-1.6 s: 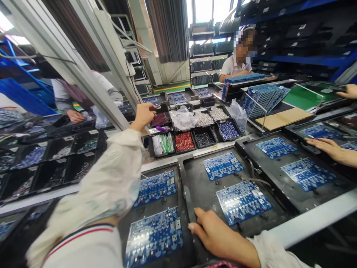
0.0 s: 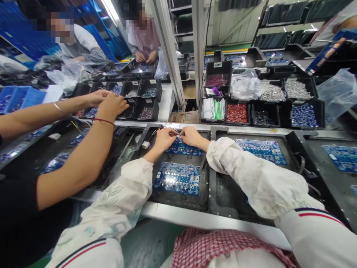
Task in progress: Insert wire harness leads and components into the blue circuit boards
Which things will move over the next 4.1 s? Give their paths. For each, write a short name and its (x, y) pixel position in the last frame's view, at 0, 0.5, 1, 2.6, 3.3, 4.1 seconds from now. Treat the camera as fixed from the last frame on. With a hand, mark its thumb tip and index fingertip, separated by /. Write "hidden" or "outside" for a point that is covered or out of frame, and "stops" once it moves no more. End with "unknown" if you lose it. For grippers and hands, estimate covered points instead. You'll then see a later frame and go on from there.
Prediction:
left hand: (176, 136)/(178, 135) (166, 145)/(172, 136) (160, 176)/(165, 171) (164, 142)/(170, 145) (168, 166)/(170, 164) (169, 168)/(171, 165)
right hand: (180, 138)/(180, 138) (179, 138)/(179, 138) (180, 137)/(181, 139) (184, 143)/(185, 143) (175, 166)/(175, 167) (175, 167)/(174, 168)

